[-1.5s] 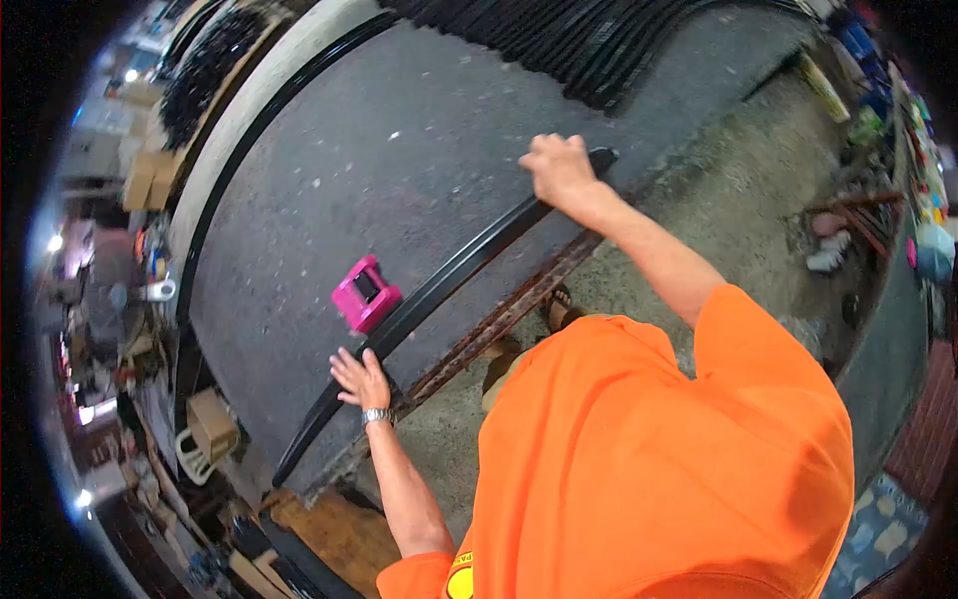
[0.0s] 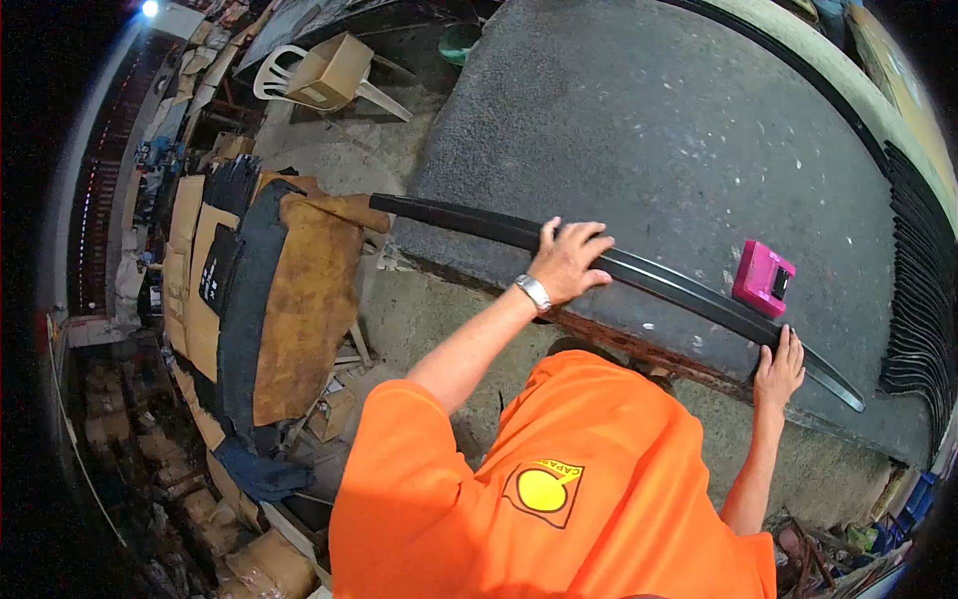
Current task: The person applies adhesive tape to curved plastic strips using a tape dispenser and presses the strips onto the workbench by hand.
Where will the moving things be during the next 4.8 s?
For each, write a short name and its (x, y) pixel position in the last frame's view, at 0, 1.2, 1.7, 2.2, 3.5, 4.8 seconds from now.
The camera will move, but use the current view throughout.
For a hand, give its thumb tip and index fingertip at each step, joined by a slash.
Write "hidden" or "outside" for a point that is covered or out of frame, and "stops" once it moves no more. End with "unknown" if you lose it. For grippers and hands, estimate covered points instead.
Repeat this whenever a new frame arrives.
pink roller dispenser: (763, 279) (767, 296) stops
left hand: (606, 279)/(608, 242) (754, 320)/(776, 253) (724, 345)/(739, 315) (771, 328)/(798, 266) (755, 353)/(753, 313) (734, 355)/(732, 329)
right hand: (765, 348)/(783, 325) (790, 372)/(815, 358) (810, 393)/(830, 377) (808, 394)/(829, 376) (818, 398)/(839, 378) (814, 394)/(829, 378)

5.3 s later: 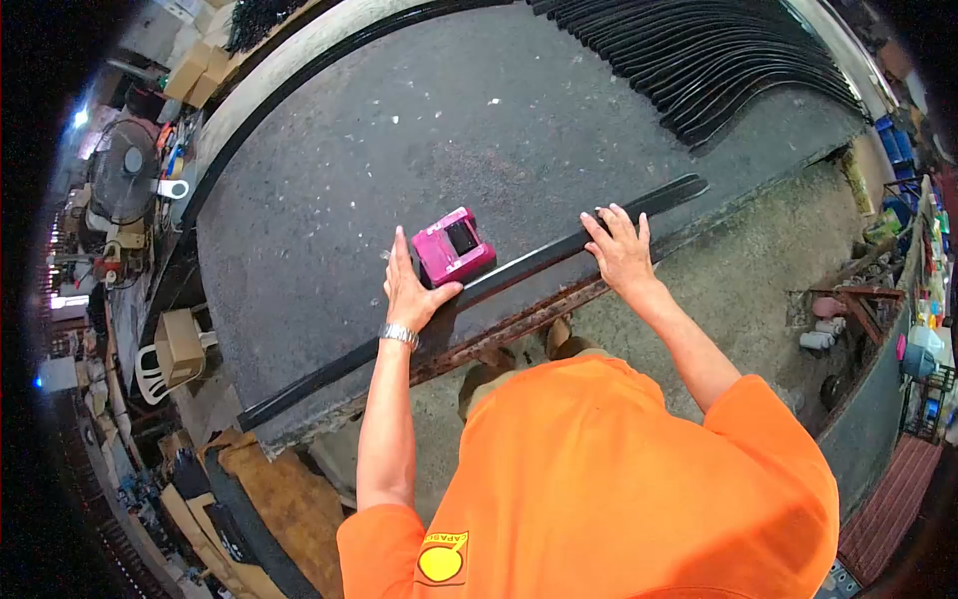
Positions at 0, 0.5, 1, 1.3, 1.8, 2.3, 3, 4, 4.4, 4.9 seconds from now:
long black flexible strip: (485, 280) (485, 280) (485, 280) (485, 280) (485, 280) (485, 280) (485, 282) (442, 109) (426, 120) (412, 115)
left hand: (457, 289)/(396, 229) (450, 285)/(392, 230) (355, 271)/(353, 263) (350, 139)/(346, 133) (327, 149)/(327, 149) (227, 387)/(206, 379) (385, 352)/(375, 345) unknown
right hand: (591, 245)/(587, 216) (589, 246)/(584, 216) (589, 247)/(586, 215) (590, 248)/(587, 217) (591, 250)/(587, 215) (586, 246)/(585, 216) (644, 224)/(642, 211) (444, 214)/(440, 206) (453, 218)/(448, 208) (453, 217)/(449, 208)

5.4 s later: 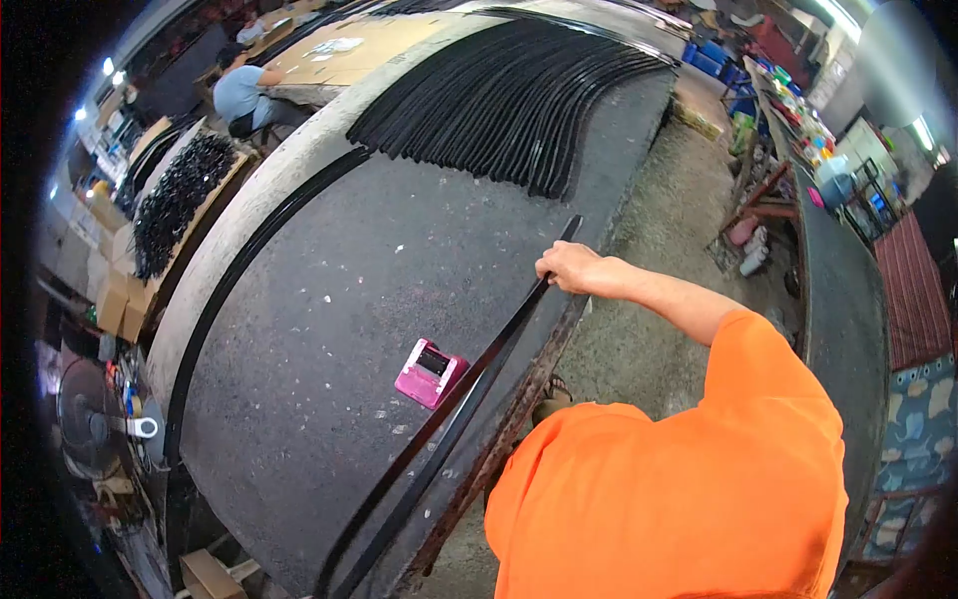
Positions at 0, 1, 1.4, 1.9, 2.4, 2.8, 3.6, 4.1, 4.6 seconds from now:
long black flexible strip: (419, 437) (456, 429) (408, 476) (371, 494) (368, 500) (372, 470) (440, 341) (527, 262) (589, 234)
left hand: (318, 595)/(316, 594) (452, 396)/(388, 361) (455, 432)/(443, 409) (384, 461)/(380, 442) (380, 456)/(377, 439) (397, 416)/(399, 395) (431, 365)/(425, 353) (432, 365)/(423, 359) (440, 349)/(428, 351)
right hand: (554, 291)/(545, 286) (541, 330)/(533, 327) (512, 363)/(502, 358) (416, 415)/(410, 411) (415, 412)/(409, 409) (421, 389)/(415, 385) (564, 219)/(563, 216) (655, 162)/(653, 158) (738, 148)/(738, 137)

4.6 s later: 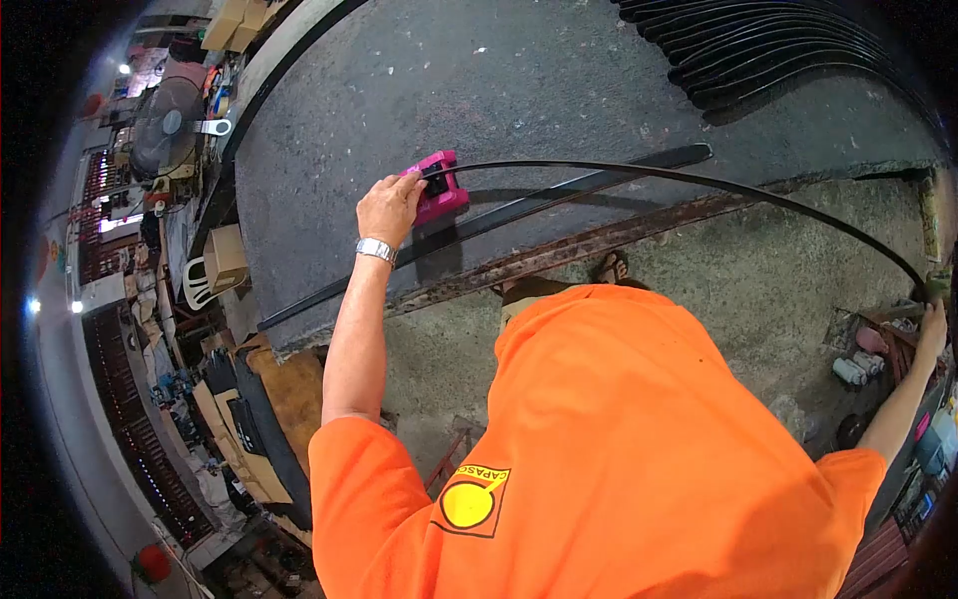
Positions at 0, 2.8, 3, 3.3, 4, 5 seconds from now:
long black flexible strip: (704, 181) hidden hidden (343, 233) (518, 147) (811, 243)

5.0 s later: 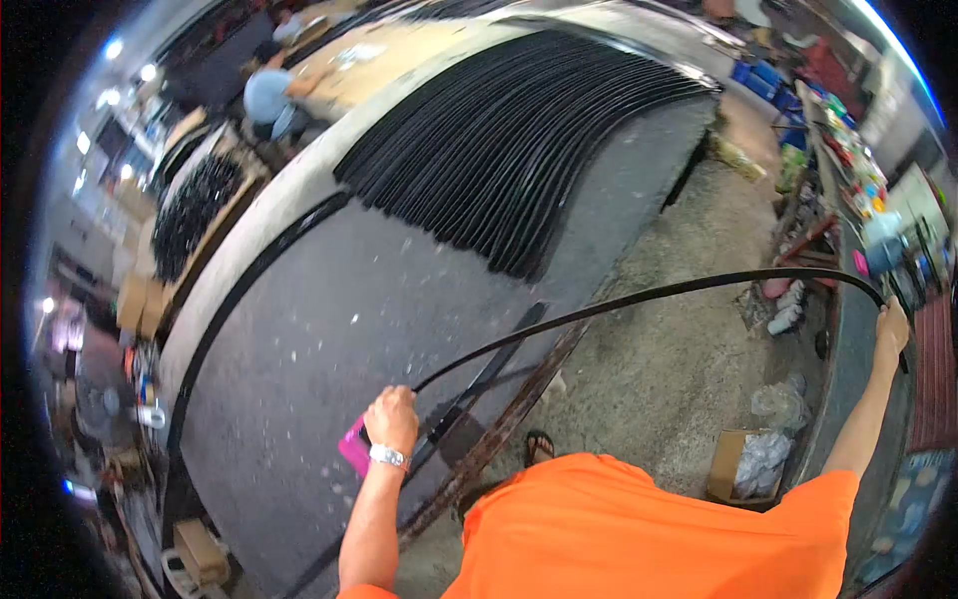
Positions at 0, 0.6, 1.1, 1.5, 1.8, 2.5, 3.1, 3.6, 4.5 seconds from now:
long black flexible strip: (659, 292) (538, 353) (302, 368) (298, 396) (289, 414) (315, 381) (315, 381) (331, 381) (342, 398)
left hand: (409, 398)/(407, 400) (213, 426)/(208, 412) (215, 556)/(215, 547) (254, 572)/(257, 568) (260, 568)/(260, 568) (294, 533)/(274, 537) (282, 446)/(264, 429) (314, 384)/(311, 373) (316, 395)/(315, 389)
right hand: (887, 307)/(891, 306) (856, 284)/(862, 271) (395, 271)/(400, 262) (409, 331)/(414, 330) (411, 383)/(415, 363) (404, 393)/(406, 369) (413, 397)/(406, 376) (425, 350)/(428, 327) (369, 396)/(357, 362)

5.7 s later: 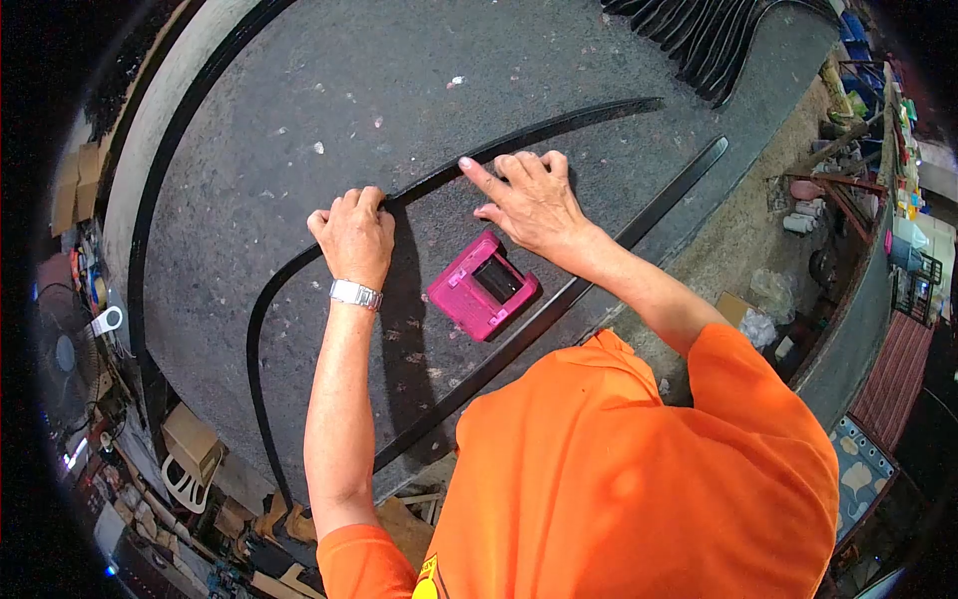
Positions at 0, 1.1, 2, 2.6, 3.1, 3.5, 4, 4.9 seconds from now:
long black flexible strip: (374, 210) (375, 207) (373, 209) (375, 207) (371, 205) (344, 183) (291, 120) (291, 120)
left hand: (377, 211)/(378, 200) (378, 209)/(380, 199) (380, 214)/(378, 201) (379, 211)/(379, 201) (382, 211)/(377, 201) (387, 225)/(374, 199) (399, 375)/(371, 350) (391, 500)/(371, 497)
right hand: (484, 215)/(468, 166) (558, 180)/(568, 125) (512, 202)/(511, 150) (499, 207)/(490, 158) (599, 187)/(617, 145) (593, 216)/(606, 200) (583, 390)/(603, 372) (583, 414)/(583, 393)

